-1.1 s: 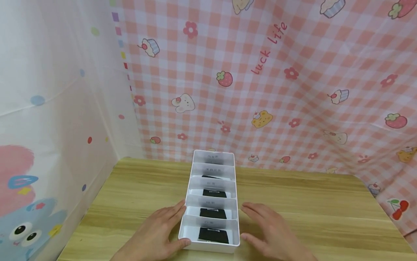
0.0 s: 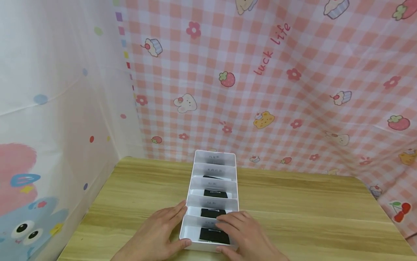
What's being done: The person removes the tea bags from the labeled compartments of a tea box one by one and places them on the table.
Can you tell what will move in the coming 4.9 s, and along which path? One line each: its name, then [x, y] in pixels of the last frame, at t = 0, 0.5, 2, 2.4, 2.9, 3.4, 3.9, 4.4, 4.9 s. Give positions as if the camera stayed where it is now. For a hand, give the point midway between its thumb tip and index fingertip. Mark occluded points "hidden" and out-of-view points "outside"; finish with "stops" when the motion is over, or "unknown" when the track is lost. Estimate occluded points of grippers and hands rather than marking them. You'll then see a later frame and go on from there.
black and white tea bag: [214, 236] [214, 236] [210, 238] [212, 240] [215, 227] [227, 210] [240, 195] [250, 179] [253, 173]
right hand: [213, 231] [212, 236] [213, 241] [214, 236] [217, 217] [228, 201] [242, 185] [251, 169] [254, 162]

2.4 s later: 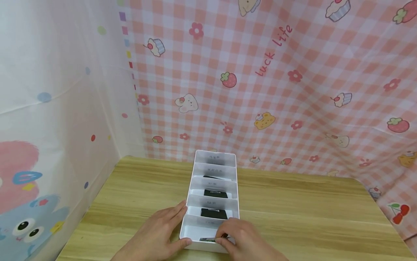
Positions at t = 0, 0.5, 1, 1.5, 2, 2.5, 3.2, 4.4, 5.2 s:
black and white tea bag: [212, 239] [215, 227] [227, 210] [240, 195] [250, 179] [253, 173] [255, 179] [254, 183] [253, 183]
right hand: [214, 236] [217, 217] [229, 201] [242, 185] [252, 169] [254, 162] [254, 167] [251, 171] [257, 166]

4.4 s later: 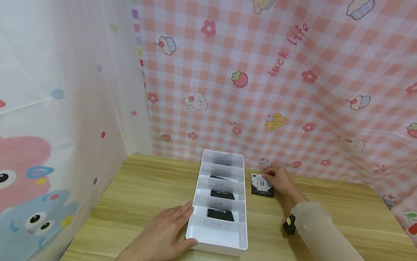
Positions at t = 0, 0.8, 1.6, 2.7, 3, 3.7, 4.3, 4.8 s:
right hand: [259, 173] [265, 168] [264, 170] [242, 204] [235, 209] [219, 217] [221, 218] [221, 219]

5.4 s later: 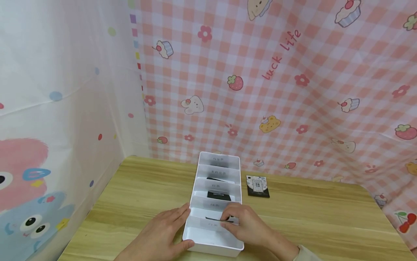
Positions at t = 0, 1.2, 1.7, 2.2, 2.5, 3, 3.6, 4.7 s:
black and green tea bag: [216, 219] [260, 181] [276, 171] [285, 177] [285, 181] [283, 188] stops
right hand: [219, 219] [265, 172] [278, 160] [283, 165] [282, 169] [281, 176] [281, 177] [293, 167]

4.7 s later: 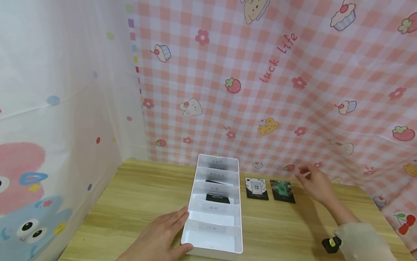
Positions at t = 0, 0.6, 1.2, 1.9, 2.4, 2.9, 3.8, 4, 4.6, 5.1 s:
right hand: [292, 169] [284, 169] [270, 173] [248, 182] [233, 189] [221, 197] [216, 200] [216, 202] [217, 202] [219, 199]

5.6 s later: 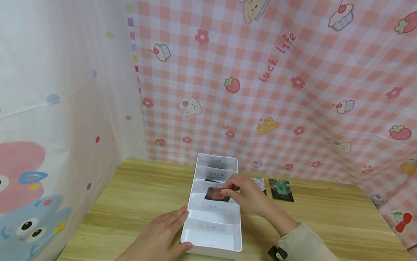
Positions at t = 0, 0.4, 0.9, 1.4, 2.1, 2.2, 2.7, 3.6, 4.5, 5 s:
black and red tea bag: [218, 194] [226, 187] [249, 175] [279, 169] [305, 171] [306, 172] [310, 185] [307, 195] stops
right hand: [221, 189] [231, 182] [258, 172] [285, 164] [306, 162] [307, 163] [305, 175] [299, 183] [302, 175] [306, 169]

